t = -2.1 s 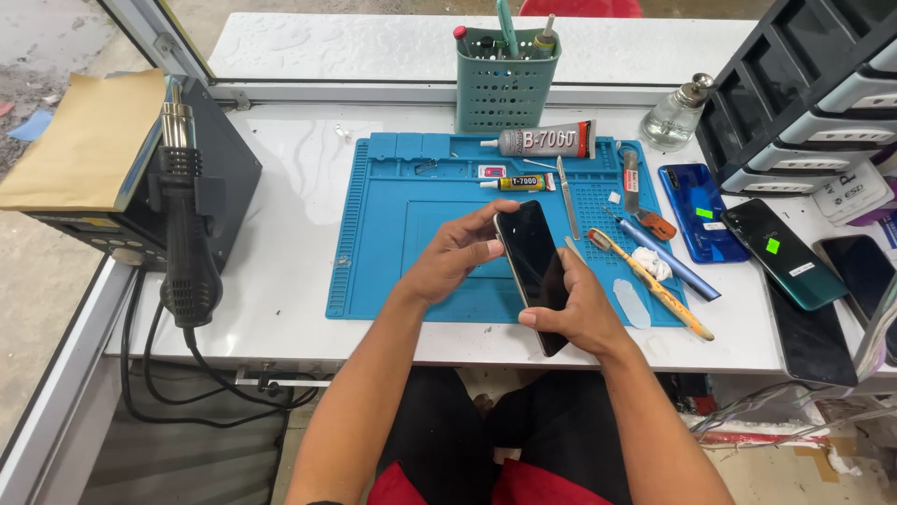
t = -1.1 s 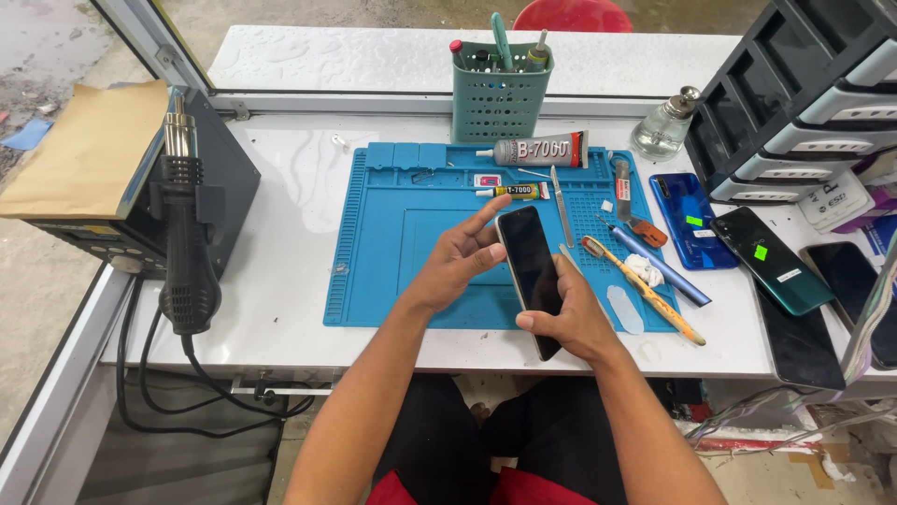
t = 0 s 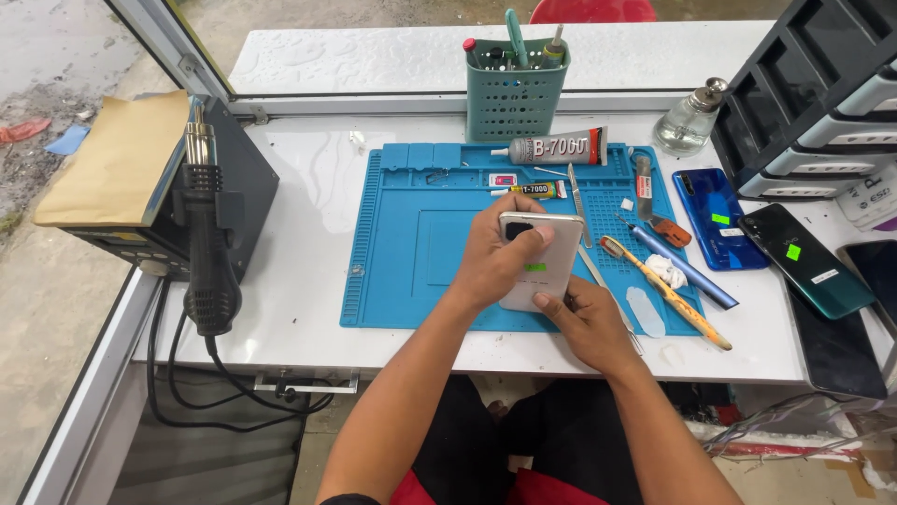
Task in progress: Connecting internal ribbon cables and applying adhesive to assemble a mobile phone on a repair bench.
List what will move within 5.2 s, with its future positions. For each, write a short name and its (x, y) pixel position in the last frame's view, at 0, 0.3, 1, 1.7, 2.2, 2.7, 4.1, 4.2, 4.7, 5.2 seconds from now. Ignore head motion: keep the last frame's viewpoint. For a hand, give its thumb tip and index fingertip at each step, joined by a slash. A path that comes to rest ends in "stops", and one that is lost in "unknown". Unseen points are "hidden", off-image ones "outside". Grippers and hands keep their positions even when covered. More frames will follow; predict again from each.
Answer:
white smartphone with loose black screen: (537, 261) (537, 262) (486, 240) (495, 262) (495, 270) (498, 269) (488, 253) (485, 248) stops
left hand: (551, 229)/(545, 225) (548, 227)/(538, 225) (541, 238)/(528, 209) (559, 264)/(546, 239) (561, 274)/(549, 250) (560, 274)/(549, 253) (533, 246)/(524, 228) (526, 243)/(518, 223) (528, 243)/(520, 213) (529, 244)/(521, 213)
right hand: (535, 291)/(533, 303) (506, 300)/(530, 313) (610, 286)/(616, 275) outside outside outside (847, 208)/(837, 200) (736, 231)/(729, 219) (569, 248)/(560, 241) (555, 242)/(551, 235)

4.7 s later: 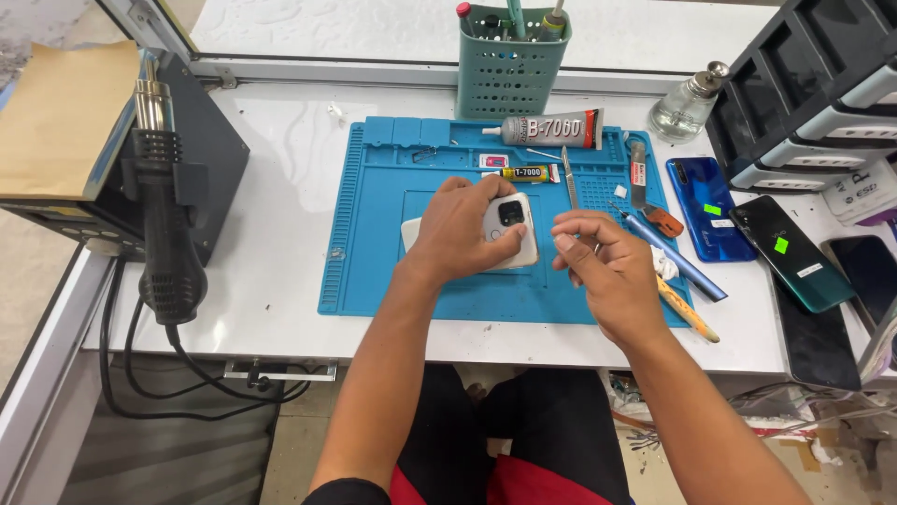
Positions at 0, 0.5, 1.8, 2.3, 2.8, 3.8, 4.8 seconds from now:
left hand: (521, 232)/(513, 200) (522, 233)/(515, 199) (522, 231)/(519, 201) (520, 232)/(518, 200) (520, 233)/(518, 202) (520, 231)/(519, 207) (500, 239)/(501, 213)
right hand: (565, 239)/(555, 231) (549, 232)/(545, 224) (546, 240)/(541, 236) (543, 239)/(537, 231) (541, 240)/(536, 231) (529, 250)/(531, 238) (516, 224)/(520, 246)

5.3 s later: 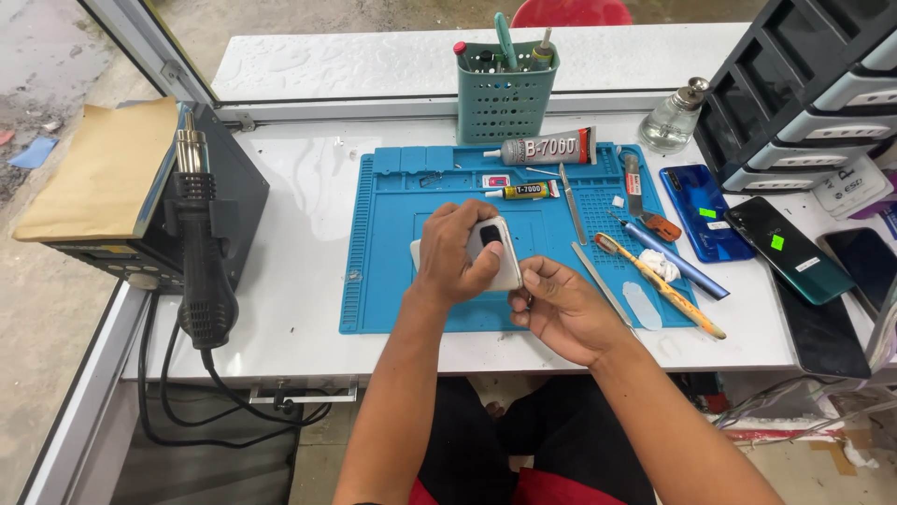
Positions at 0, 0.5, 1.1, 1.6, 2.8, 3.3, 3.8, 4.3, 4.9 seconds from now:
white smartphone with loose black screen: (474, 258) (502, 265) (515, 273) (526, 280) (547, 266) (549, 266) (561, 269) stops
left hand: (500, 245)/(497, 226) (505, 248)/(511, 233) (515, 249)/(533, 238) (547, 284)/(551, 245) (504, 210)/(526, 191) (514, 217)/(527, 188) (545, 234)/(553, 187) (552, 231)/(553, 187) (546, 218)/(551, 198)
right hand: (525, 272)/(520, 276) (517, 310)/(516, 269) (509, 315)/(517, 266) (519, 312)/(533, 251) (569, 267)/(553, 268) (568, 256)/(540, 274) (576, 257)/(557, 286) (573, 257)/(546, 290) (568, 261)/(536, 274)

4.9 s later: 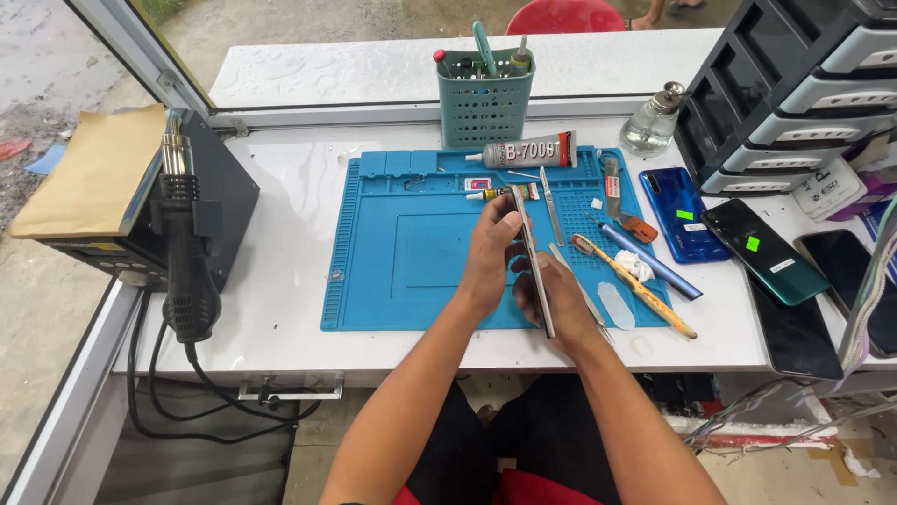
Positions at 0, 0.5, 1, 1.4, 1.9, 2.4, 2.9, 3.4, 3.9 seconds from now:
white smartphone with loose black screen: (533, 261) (501, 237) (505, 257) (504, 268) (493, 276) stops
left hand: (514, 214)/(524, 195) (540, 250)/(493, 180) (539, 279)/(518, 206) (537, 288)/(518, 223) (530, 287)/(513, 232) (530, 290)/(513, 236) (532, 287)/(528, 220) (525, 283)/(544, 231) (525, 288)/(546, 231)
right hand: (540, 257)/(512, 270) (552, 262)/(513, 250) (560, 264)/(530, 262) (559, 267)/(531, 269) (554, 273)/(530, 263) (551, 271)/(527, 259) (551, 270)/(525, 259) (553, 267)/(529, 256) (553, 275)/(534, 257)

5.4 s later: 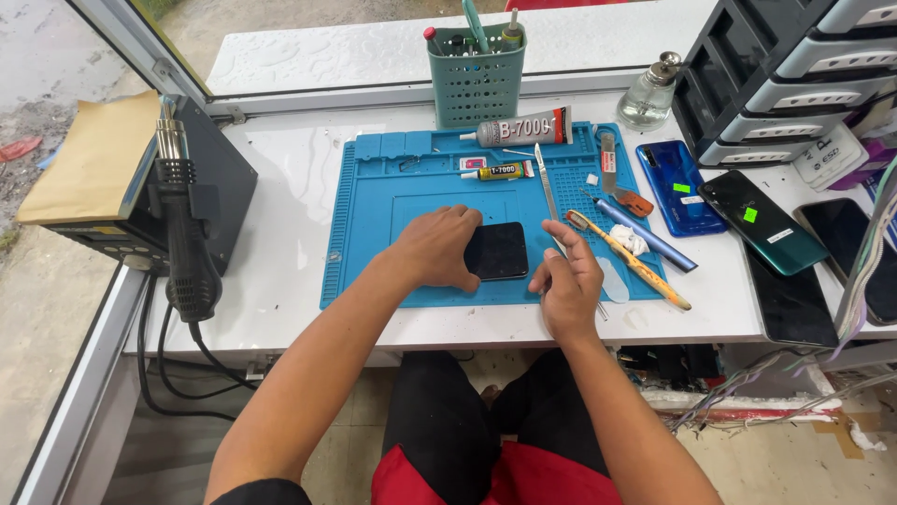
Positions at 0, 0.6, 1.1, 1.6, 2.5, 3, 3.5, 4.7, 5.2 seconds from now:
white smartphone with loose black screen: (474, 254) (474, 250) (464, 252) (459, 254) (458, 256) (459, 254) (462, 254) (453, 256) (451, 256)
left hand: (474, 285)/(475, 230) (472, 280)/(471, 216) (451, 261)/(453, 189) (419, 264)/(417, 192) (426, 268)/(416, 195) (425, 271)/(416, 202) (433, 273)/(424, 207) (428, 262)/(415, 208) (430, 253)/(413, 209)
right hand: (551, 253)/(544, 224) (542, 255)/(538, 235) (537, 256)/(535, 241) (534, 256)/(533, 244) (532, 258)/(530, 247) (532, 257)/(530, 247) (532, 258)/(530, 247) (503, 229)/(498, 219) (486, 177)/(483, 166)

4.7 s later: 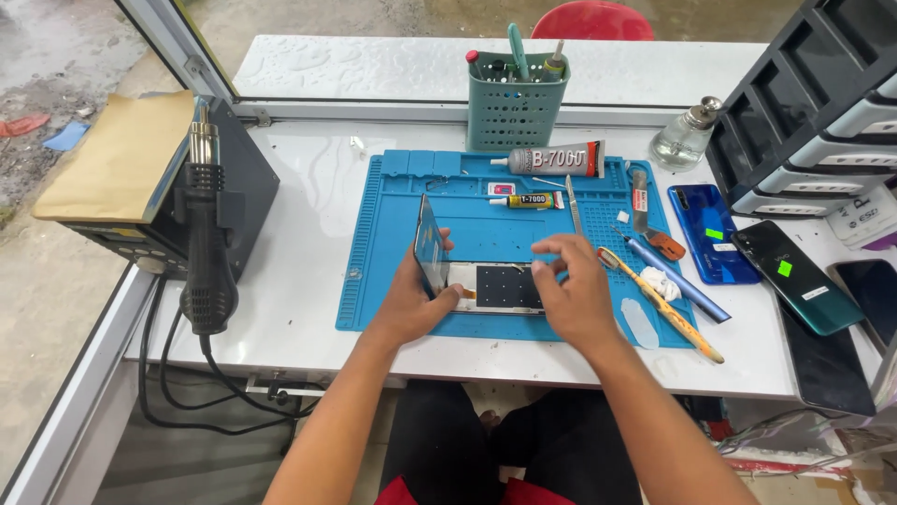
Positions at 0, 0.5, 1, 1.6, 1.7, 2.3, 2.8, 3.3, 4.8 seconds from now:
small yellow and black T-7000 glue tube: (531, 201) (531, 196) (511, 222) (495, 234) (499, 232) (523, 224) (533, 222) stops
left hand: (457, 289)/(448, 231) (461, 280)/(445, 233) (457, 276)/(443, 231) (446, 279)/(449, 229) (446, 280)/(449, 230) (442, 283)/(447, 232) stops
right hand: (537, 261)/(531, 250) (516, 203)/(514, 191) (491, 218)/(496, 213) (475, 223)/(475, 233) (475, 226)/(480, 228) (499, 214)/(512, 220) (512, 202)/(526, 218) (515, 212)/(531, 211) (504, 211)/(522, 213)

